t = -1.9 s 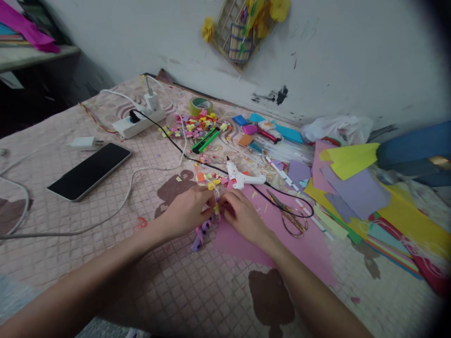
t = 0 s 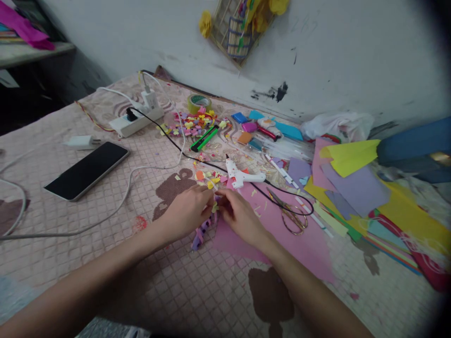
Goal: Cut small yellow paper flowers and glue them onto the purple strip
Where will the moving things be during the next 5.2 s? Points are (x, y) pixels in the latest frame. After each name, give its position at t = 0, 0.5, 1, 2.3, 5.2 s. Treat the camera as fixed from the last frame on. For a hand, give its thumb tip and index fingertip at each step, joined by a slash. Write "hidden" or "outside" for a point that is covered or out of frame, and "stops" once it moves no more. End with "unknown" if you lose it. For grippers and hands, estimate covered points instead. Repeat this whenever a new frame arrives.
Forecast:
left hand: (206, 207)/(210, 210) (207, 206)/(210, 209) (206, 208)/(209, 204) (204, 171)/(209, 177) (220, 198)/(200, 211)
right hand: (226, 210)/(214, 194) (226, 210)/(214, 194) (226, 208)/(215, 193) (216, 184)/(214, 181) (347, 207)/(339, 204)

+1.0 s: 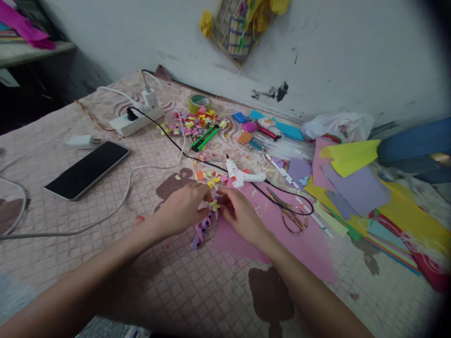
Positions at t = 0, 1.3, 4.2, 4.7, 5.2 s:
left hand: (207, 207)/(210, 203) (204, 171)/(209, 176) (220, 198)/(201, 210) (286, 309)/(276, 295) (264, 278)/(276, 273)
right hand: (226, 208)/(216, 193) (216, 183)/(214, 181) (347, 207)/(339, 204) (359, 211)/(349, 211) (324, 215)/(322, 210)

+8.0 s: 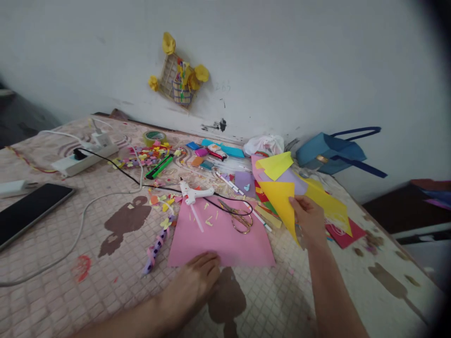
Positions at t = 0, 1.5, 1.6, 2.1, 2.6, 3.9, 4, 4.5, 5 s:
large bright yellow paper sheet: (282, 203) (282, 173) (276, 176) (271, 186) stops
small pale yellow paper piece: (270, 219) hidden hidden (260, 207) (272, 203) (220, 233) (218, 236) stops
left hand: (213, 286)/(222, 275) (217, 278)/(223, 274) (215, 280)/(226, 269) (216, 280)/(226, 269) (215, 273)/(225, 251) (216, 254)/(218, 252) (216, 253)/(215, 255) (215, 251)/(207, 237) (216, 249)/(212, 248)
right hand: (290, 198)/(289, 200) (271, 185)/(268, 184) (265, 189)/(263, 188) (260, 210)/(260, 208) (271, 205)/(266, 201) (220, 230)/(223, 235) (219, 232)/(222, 237) (221, 232)/(221, 241) (216, 238)/(219, 243)

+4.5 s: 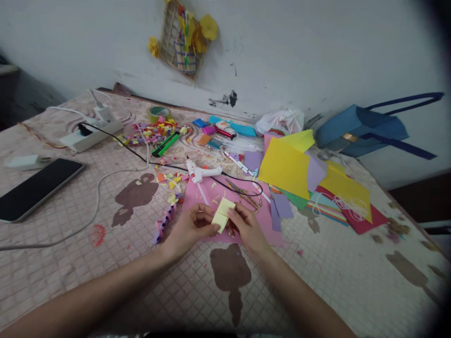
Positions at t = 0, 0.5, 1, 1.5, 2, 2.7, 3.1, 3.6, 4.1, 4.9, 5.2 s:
left hand: (222, 228)/(214, 215) (222, 226)/(218, 226) (223, 226)/(218, 232) (223, 223)/(219, 232) (223, 224)/(219, 233) (222, 223)/(219, 233) (222, 223)/(219, 233) (222, 223)/(218, 232) (221, 223)/(217, 230) (220, 221)/(214, 228) (217, 216)/(212, 225)
right hand: (229, 210)/(228, 219) (223, 217)/(226, 221) (224, 216)/(225, 219) (224, 217)/(226, 219) (228, 212)/(228, 221) (231, 210)/(229, 222) (228, 212)/(229, 222) (226, 213)/(227, 220) (226, 214)/(227, 221) (228, 215)/(229, 223) (253, 204)/(254, 201)

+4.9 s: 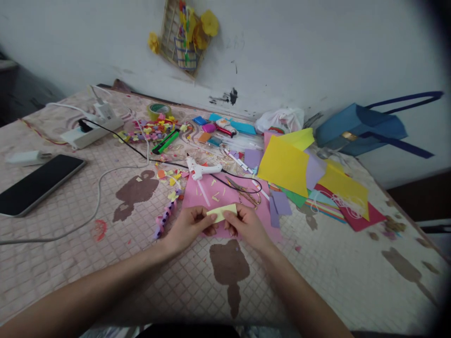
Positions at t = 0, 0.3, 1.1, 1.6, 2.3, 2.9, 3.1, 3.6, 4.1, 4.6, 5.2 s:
small pale yellow paper piece: (221, 213) (221, 209) (221, 209) (221, 190) (216, 180) (220, 188) (219, 189) (219, 189) (217, 189) (218, 205) (223, 213)
gold-handled scissors: (244, 193) (244, 193) (245, 193) (257, 208) (236, 213) (233, 214) (233, 215) (233, 214) (232, 215) (241, 203) (244, 201)
left hand: (220, 216)/(213, 223) (217, 211)/(211, 220) (218, 212)/(211, 219) (216, 195)/(212, 202) (213, 184)/(214, 189) (216, 192)/(212, 197) (217, 193)/(212, 198) (217, 193)/(211, 198) (217, 193)/(209, 198) (224, 206)/(218, 212) (225, 207)/(222, 212)
right hand: (227, 210)/(229, 219) (252, 201)/(253, 198) (253, 200)/(252, 196) (265, 217)/(262, 215) (235, 223)/(234, 228) (231, 228)/(231, 230) (232, 228)/(232, 231) (237, 226)/(232, 231) (231, 224)/(232, 232) (236, 212)/(234, 216) (230, 213)/(235, 213)

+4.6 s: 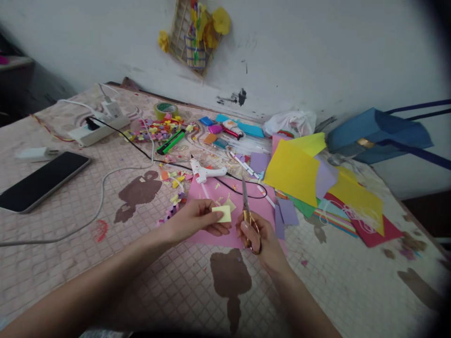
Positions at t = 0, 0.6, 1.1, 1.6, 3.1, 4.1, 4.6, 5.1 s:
small pale yellow paper piece: (222, 214) (226, 222) (218, 204) (217, 203) (215, 203) (217, 208) stops
gold-handled scissors: (247, 214) (249, 212) (238, 229) (235, 232) stops
left hand: (227, 216)/(221, 221) (229, 216)/(225, 221) (220, 204)/(212, 208) (218, 202)/(211, 206) (217, 201)/(210, 206) (219, 207)/(212, 209) stops
right hand: (240, 223)/(238, 226) (234, 223)/(239, 222) (239, 234)/(233, 240) (231, 242)/(231, 247) stops

